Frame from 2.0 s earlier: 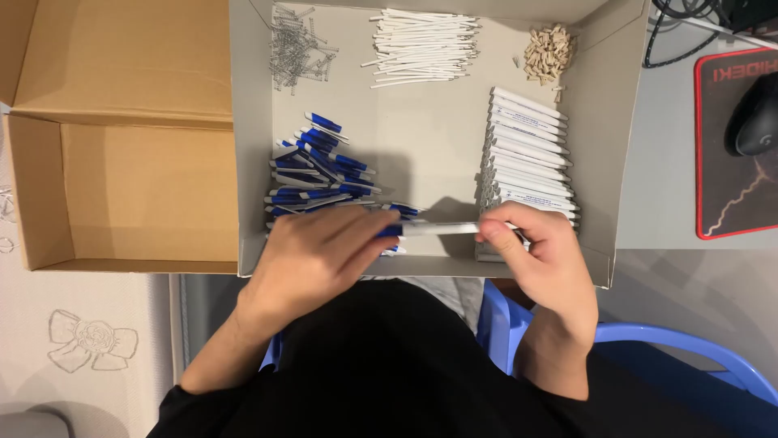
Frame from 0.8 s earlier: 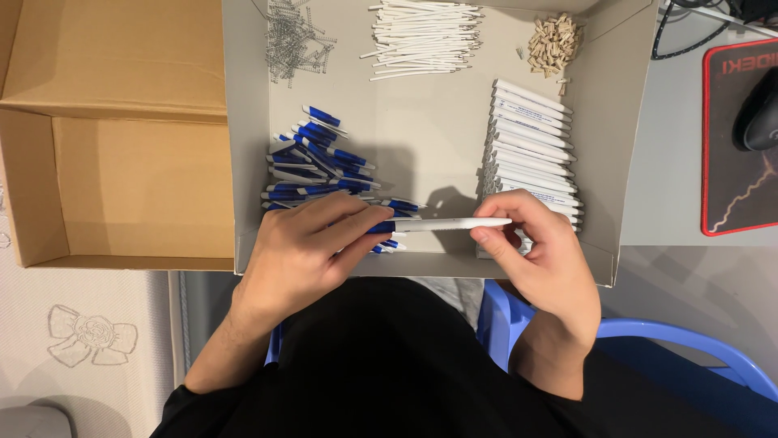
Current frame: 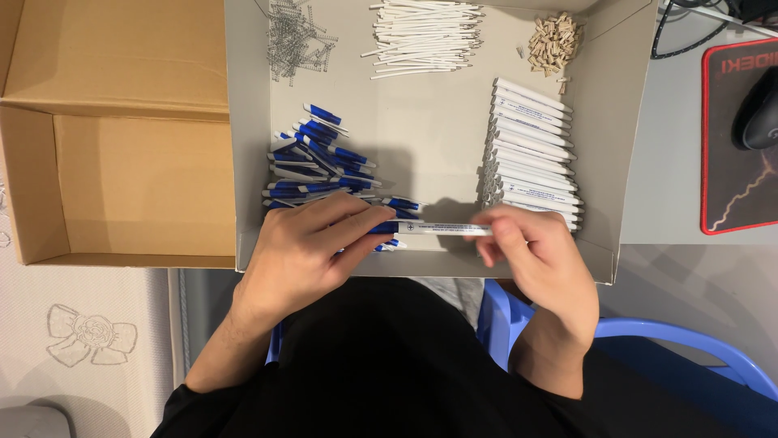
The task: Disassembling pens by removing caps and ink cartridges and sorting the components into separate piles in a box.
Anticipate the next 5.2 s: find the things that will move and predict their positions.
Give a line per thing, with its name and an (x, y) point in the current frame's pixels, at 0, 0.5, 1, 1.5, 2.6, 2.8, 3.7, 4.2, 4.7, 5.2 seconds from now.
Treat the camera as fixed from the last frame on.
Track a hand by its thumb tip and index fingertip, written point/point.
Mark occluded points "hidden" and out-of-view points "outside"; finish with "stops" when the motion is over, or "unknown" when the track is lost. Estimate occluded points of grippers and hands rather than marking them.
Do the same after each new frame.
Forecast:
white pen barrel: (453, 229) (456, 227) (457, 227) (456, 228) (456, 230) (454, 235) (469, 217) (470, 215) (463, 223) (473, 219)
blue pen cap with white clip: (383, 227) (384, 227) (385, 227) (385, 228) (388, 228) (388, 231) (373, 221) (363, 227) (374, 239) (373, 230)
left hand: (379, 228)/(390, 217) (377, 230)/(390, 217) (377, 229)/(390, 218) (379, 230)/(389, 219) (379, 232)/(390, 221) (379, 234)/(390, 222) (369, 225)/(387, 206) (360, 226)/(380, 205) (379, 240)/(379, 229) (366, 230)/(379, 216)
right hand: (492, 217)/(471, 232) (476, 233)/(470, 215) (477, 232)/(471, 218) (477, 231)/(470, 221) (475, 235)/(468, 222) (481, 229)/(457, 228) (485, 224)/(476, 212) (484, 224)/(474, 216) (478, 230)/(472, 215) (492, 225)/(486, 214)

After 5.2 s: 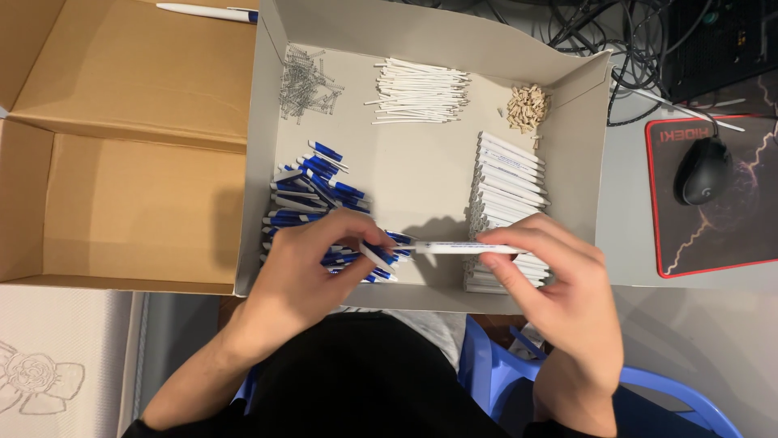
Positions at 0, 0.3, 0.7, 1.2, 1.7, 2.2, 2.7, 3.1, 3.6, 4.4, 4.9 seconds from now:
white pen barrel: (469, 248) (502, 245) (532, 226) (520, 234) (516, 241) hidden hidden hidden hidden hidden hidden
blue pen cap with white clip: (377, 255) (338, 248) (300, 238) (304, 236) (307, 236) (309, 254) (337, 270) (305, 258) (316, 262) (325, 247) (328, 243)
thin white ink cartridge: (405, 247) (407, 241) (369, 225) (376, 223) (376, 224) (379, 238) (405, 262) (372, 237) (380, 241) (375, 241) hidden
small metal spring: hidden hidden (405, 224) (414, 223) (414, 223) (419, 239) (457, 265) hidden hidden hidden hidden
left hand: (370, 255)/(384, 243) (333, 246)/(342, 235) (308, 232)/(301, 223) (308, 232)/(299, 226) (309, 232)/(299, 226) (307, 246)/(305, 240) (331, 263)/(338, 257) (301, 253)/(304, 245) (306, 256)/(314, 250) (315, 250)/(320, 238) (336, 251)/(335, 229)
right hand: (486, 254)/(482, 244) (519, 250)/(517, 241) (568, 226)/(564, 216) (547, 236)/(543, 230) (531, 250)/(536, 235) (525, 250)/(534, 233) (461, 260)/(460, 279) (458, 239)/(457, 235) (361, 95)/(372, 99) (376, 255)/(370, 257) (445, 91)/(435, 91)

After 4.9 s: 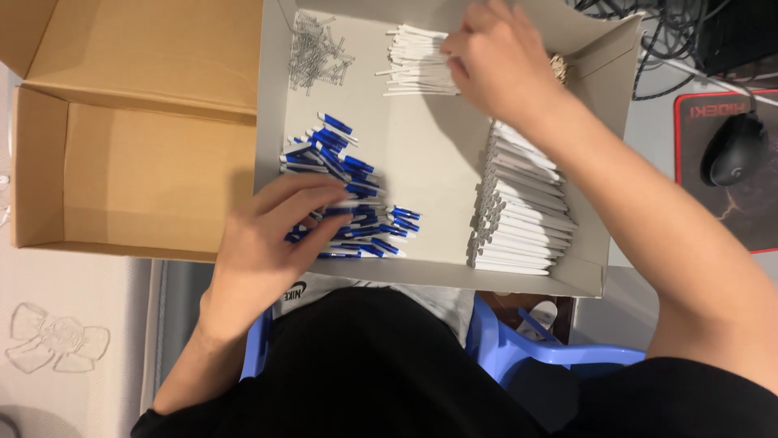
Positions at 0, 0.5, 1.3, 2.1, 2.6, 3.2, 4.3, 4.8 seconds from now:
blue pen cap with white clip: (337, 209) (327, 196) (401, 221) (400, 220) (346, 224) hidden hidden hidden
left hand: (345, 218)/(344, 195) (334, 210)/(328, 188) (392, 231)/(413, 201) (390, 228)/(409, 205) (348, 232)/(369, 217) (315, 237)/(293, 261) unknown
right hand: (461, 56)/(451, 57) (438, 106)/(432, 113) (417, 223)/(388, 216) (417, 224)/(398, 212) (412, 233)/(391, 222) (571, 67)/(565, 73) (521, 224)/(513, 225) (532, 210)/(520, 217)

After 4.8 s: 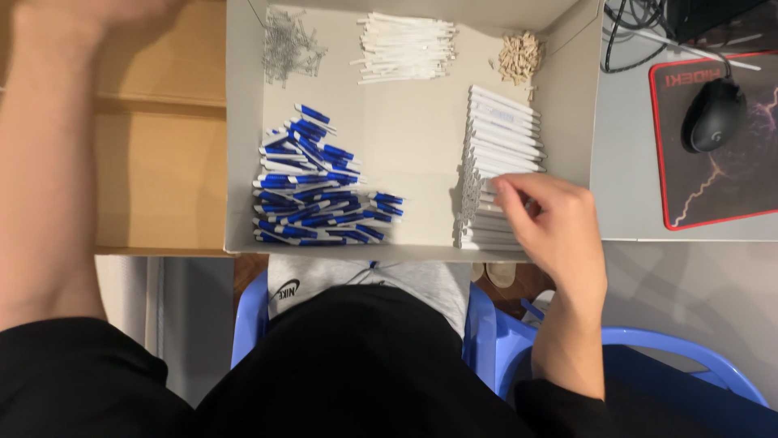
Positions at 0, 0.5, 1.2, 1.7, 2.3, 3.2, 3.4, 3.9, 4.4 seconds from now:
blue pen cap with white clip: hidden hidden (363, 190) (361, 178) (361, 174) (358, 181) stops
right hand: (501, 179)/(491, 188) (499, 175)/(491, 171) (431, 185)/(425, 180) (442, 176)/(436, 176) (450, 172)/(457, 213) (447, 176)/(433, 185) (453, 175)/(431, 187) (440, 190)/(445, 194) (442, 185)/(438, 192)

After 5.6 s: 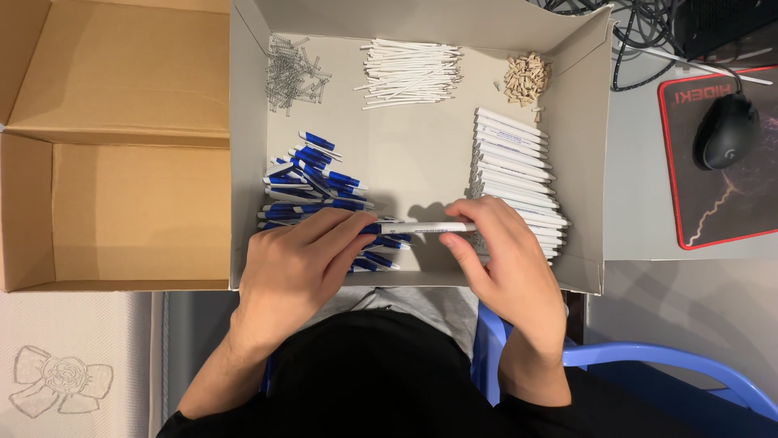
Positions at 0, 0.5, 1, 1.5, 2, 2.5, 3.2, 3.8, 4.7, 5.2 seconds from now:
white pen barrel: (429, 227) (430, 229) (431, 230) (431, 230) (431, 232) (433, 233) (428, 237) (438, 237) (451, 222) (453, 220)
blue pen cap with white clip: (370, 227) (370, 229) (371, 229) (371, 230) (371, 232) (373, 232) (376, 235) (380, 236) (354, 233) (353, 226)
left hand: (367, 233)/(372, 215) (367, 235)/(372, 216) (367, 234)/(372, 216) (367, 235)/(372, 218) (368, 236)/(373, 222) (368, 237)/(372, 221) (370, 239)/(373, 223) (372, 242)/(374, 224) (346, 237)/(361, 213) (350, 235)/(356, 209)
right hand: (449, 233)/(449, 219) (445, 238)/(447, 223) (447, 237)/(447, 227) (445, 240)/(449, 226) (445, 241)/(444, 226) (442, 245)/(445, 227) (443, 242)/(432, 230) (443, 246)/(444, 231) (458, 235)/(458, 227) (462, 238)/(444, 208)

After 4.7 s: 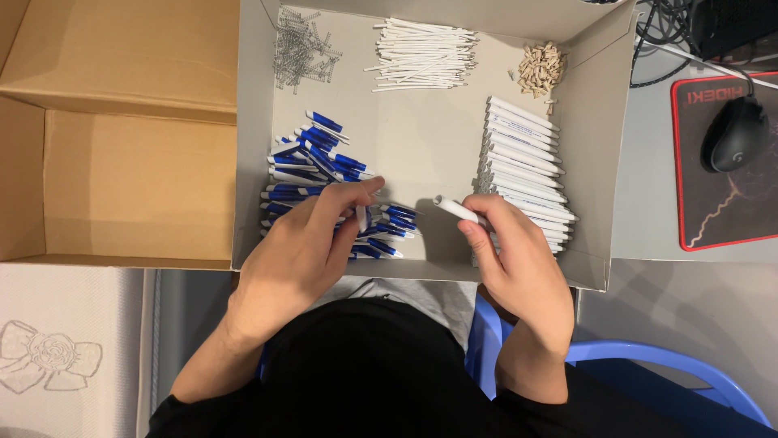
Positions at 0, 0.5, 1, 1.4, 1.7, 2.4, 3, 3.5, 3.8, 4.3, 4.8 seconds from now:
white pen barrel: (459, 211) (463, 208) (477, 208) (467, 255) (456, 260) (450, 254) (498, 214) (473, 208) (457, 205) (431, 200) (456, 225)
blue pen cap with white clip: (362, 217) (361, 209) (362, 210) (385, 217) (391, 214) (409, 217) (324, 197) (315, 218) (311, 235) hidden hidden
left hand: (353, 220)/(370, 196) (357, 218)/(365, 192) (357, 219)/(360, 198) (371, 229)/(361, 217) (377, 215)/(394, 201) (406, 222)/(423, 200) (321, 206)/(316, 197) (307, 215)/(307, 225) (300, 218)/(272, 255) (377, 234)/(383, 199) (382, 232)/(389, 226)
right hand: (467, 223)/(466, 216) (471, 226)/(454, 196) (477, 217)/(466, 231) (445, 216)/(421, 238) (430, 211)/(371, 235) (422, 212)/(411, 252) (462, 175)/(450, 199) unknown

